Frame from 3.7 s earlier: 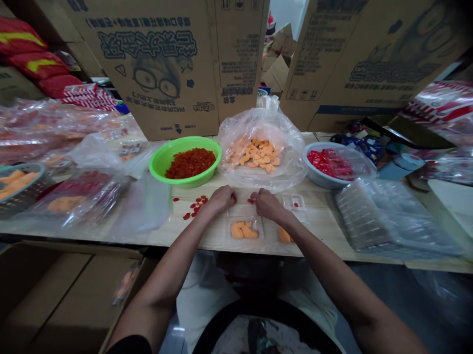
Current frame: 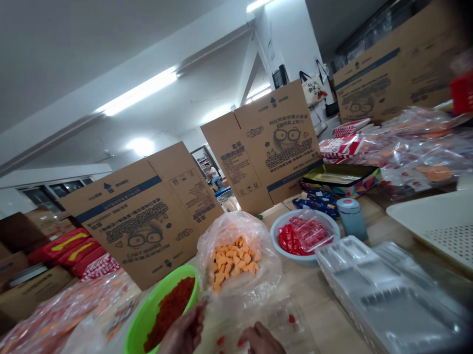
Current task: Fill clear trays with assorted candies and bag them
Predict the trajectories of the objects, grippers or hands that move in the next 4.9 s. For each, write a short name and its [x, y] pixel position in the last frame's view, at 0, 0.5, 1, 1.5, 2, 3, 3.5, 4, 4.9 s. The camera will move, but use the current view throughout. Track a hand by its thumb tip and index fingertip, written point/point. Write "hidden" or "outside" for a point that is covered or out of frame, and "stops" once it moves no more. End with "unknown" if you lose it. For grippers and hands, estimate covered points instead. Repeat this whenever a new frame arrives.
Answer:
handful of orange-red gummies: [200, 308] [207, 322] [215, 338] outside [238, 344] [243, 341] [236, 344] [241, 343] [237, 346]

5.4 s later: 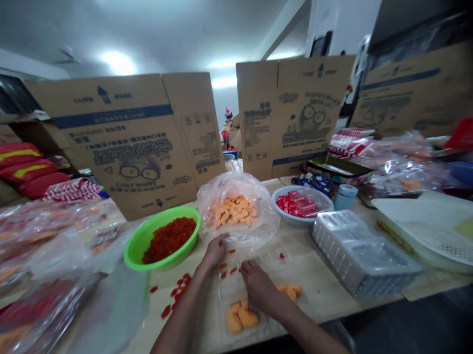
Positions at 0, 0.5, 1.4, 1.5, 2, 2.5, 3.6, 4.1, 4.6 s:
handful of orange-red gummies: [227, 264] [229, 257] [232, 265] [232, 266] [231, 266] [240, 262] hidden [234, 265] [234, 265]
left hand: [223, 242]/[228, 238] [226, 244]/[229, 237] [236, 249]/[236, 248] [235, 249]/[236, 247] [229, 253]/[229, 255] [240, 250]/[242, 249] [270, 251]/[268, 249] [266, 253]/[268, 250] [268, 256]/[271, 251]
right hand: [249, 292]/[240, 277] [255, 276]/[246, 267] [260, 252]/[253, 244] [261, 254]/[251, 244] [259, 312]/[245, 299] [259, 313]/[245, 295] [284, 291]/[270, 275] [306, 279]/[294, 267] [294, 278]/[285, 264]

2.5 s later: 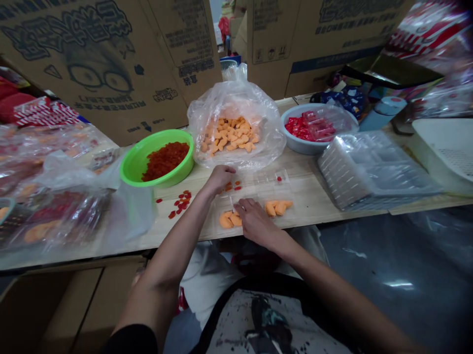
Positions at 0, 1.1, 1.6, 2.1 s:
left hand: [232, 175]/[235, 174] [262, 175]/[261, 174] [258, 177]/[261, 175] [260, 180]/[263, 175]
right hand: [246, 220]/[234, 209] [271, 206]/[259, 195] [294, 198]/[285, 188] [282, 197]/[276, 186]

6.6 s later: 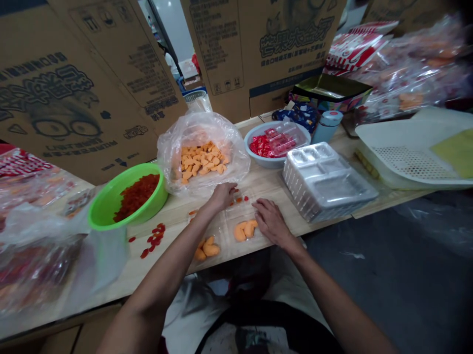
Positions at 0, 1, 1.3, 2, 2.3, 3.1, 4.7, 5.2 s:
handful of orange-red gummies: [236, 193] [237, 196] [242, 192] [241, 193] [245, 193] [235, 201] stops
left hand: [235, 192]/[240, 191] [234, 188]/[236, 184] [242, 185]/[246, 184] [240, 191]/[242, 190] [246, 188]/[244, 190] [152, 190]/[157, 181] [132, 247]/[136, 242] [163, 247]/[154, 237]
right hand: [258, 215]/[251, 207] [258, 216]/[251, 207] [258, 216]/[251, 206] [258, 217]/[252, 206] [259, 217]/[252, 206] [258, 221]/[253, 211] [241, 150]/[246, 147] unknown

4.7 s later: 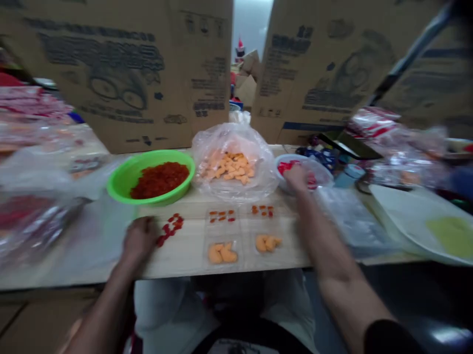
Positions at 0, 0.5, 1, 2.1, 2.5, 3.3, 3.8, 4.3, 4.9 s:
red candy packet: hidden hidden [275, 178] [224, 218] [221, 224] [224, 234] hidden hidden [216, 230]
red candy packet: hidden hidden [274, 178] [239, 237] [243, 236] [250, 234] [218, 233] [239, 233] hidden
red candy packet: hidden hidden [274, 178] [243, 240] [245, 240] [249, 241] [241, 245] [284, 229] [269, 225]
left hand: [156, 225]/[157, 221] [189, 235]/[179, 222] [194, 225]/[198, 220] [229, 225]/[224, 215] [231, 236]/[228, 229] [217, 236]/[223, 231] [217, 225]/[216, 229] [234, 227]/[238, 226] [245, 248]/[243, 232]

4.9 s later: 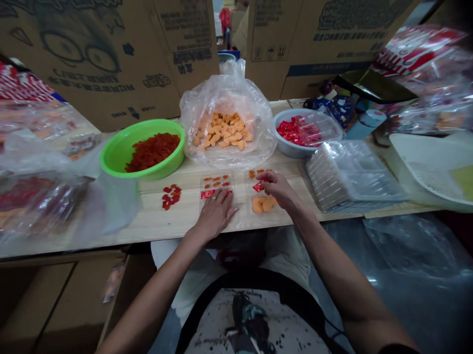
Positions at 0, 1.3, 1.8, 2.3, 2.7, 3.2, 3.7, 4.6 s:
red candy packet: hidden hidden hidden [282, 148] [270, 186] [272, 185] stops
left hand: [235, 209]/[233, 195] [165, 210]/[166, 199] [100, 219]/[108, 225] [133, 208]/[134, 207] [250, 197]/[251, 191] [263, 207]/[259, 188] [235, 218]/[232, 196] [308, 209]/[307, 187]

